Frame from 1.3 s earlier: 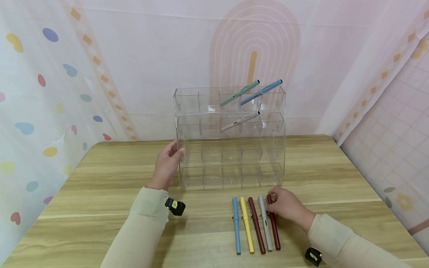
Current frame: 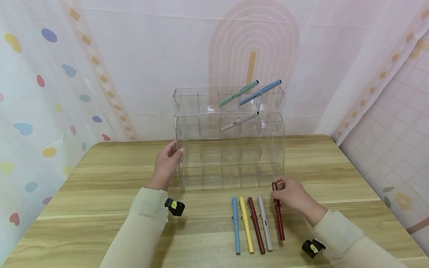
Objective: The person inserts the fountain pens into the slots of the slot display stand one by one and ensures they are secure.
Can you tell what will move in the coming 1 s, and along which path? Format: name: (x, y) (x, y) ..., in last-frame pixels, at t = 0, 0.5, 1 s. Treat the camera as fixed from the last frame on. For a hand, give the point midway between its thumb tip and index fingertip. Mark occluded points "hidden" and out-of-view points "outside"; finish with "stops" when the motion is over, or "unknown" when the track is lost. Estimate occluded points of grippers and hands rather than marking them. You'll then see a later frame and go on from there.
dark red fountain pen: (278, 211) (282, 185) (286, 153)
right hand: (262, 188) (273, 162) (285, 136)

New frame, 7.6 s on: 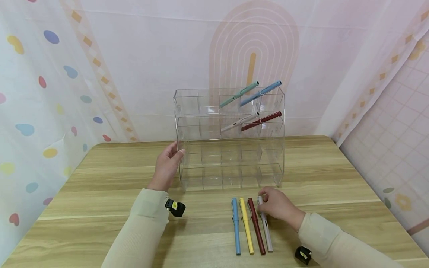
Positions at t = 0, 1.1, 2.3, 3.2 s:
light gray fountain pen: (265, 223) (269, 220) (266, 162) (254, 139)
right hand: (248, 201) (251, 197) (266, 144) (259, 131)

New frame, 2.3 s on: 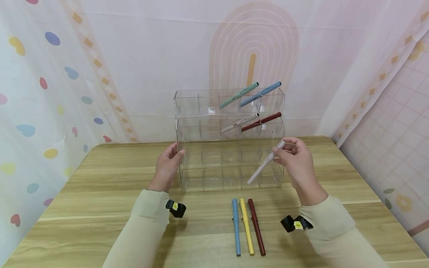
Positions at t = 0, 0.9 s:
light gray fountain pen: (266, 162) (254, 139)
right hand: (266, 144) (259, 132)

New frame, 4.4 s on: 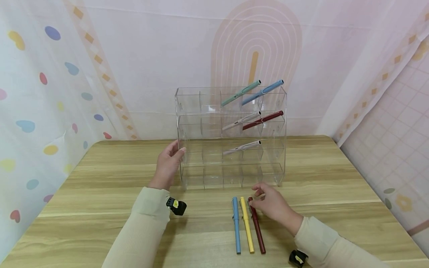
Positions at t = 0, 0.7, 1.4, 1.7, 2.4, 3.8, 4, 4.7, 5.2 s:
dark red fountain pen: (257, 225) (257, 225) (259, 227) (261, 221) (270, 181) (282, 136) (280, 137) (267, 143) (263, 145)
right hand: (241, 195) (238, 203) (239, 204) (241, 196) (263, 159) (287, 128) (284, 130) (270, 136) (265, 138)

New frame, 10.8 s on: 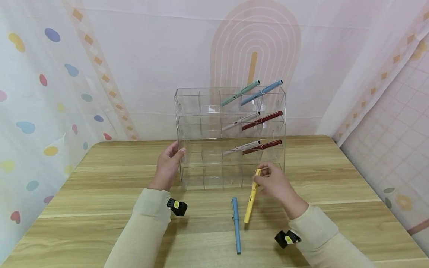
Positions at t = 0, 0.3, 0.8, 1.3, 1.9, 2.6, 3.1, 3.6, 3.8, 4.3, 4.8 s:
yellow fountain pen: (253, 196) (254, 182) (253, 166) (249, 164) (244, 169) (242, 170) stops
right hand: (245, 173) (252, 163) (258, 155) (253, 157) (246, 162) (243, 165) (243, 168) (243, 169) (243, 170) (242, 182) (230, 194)

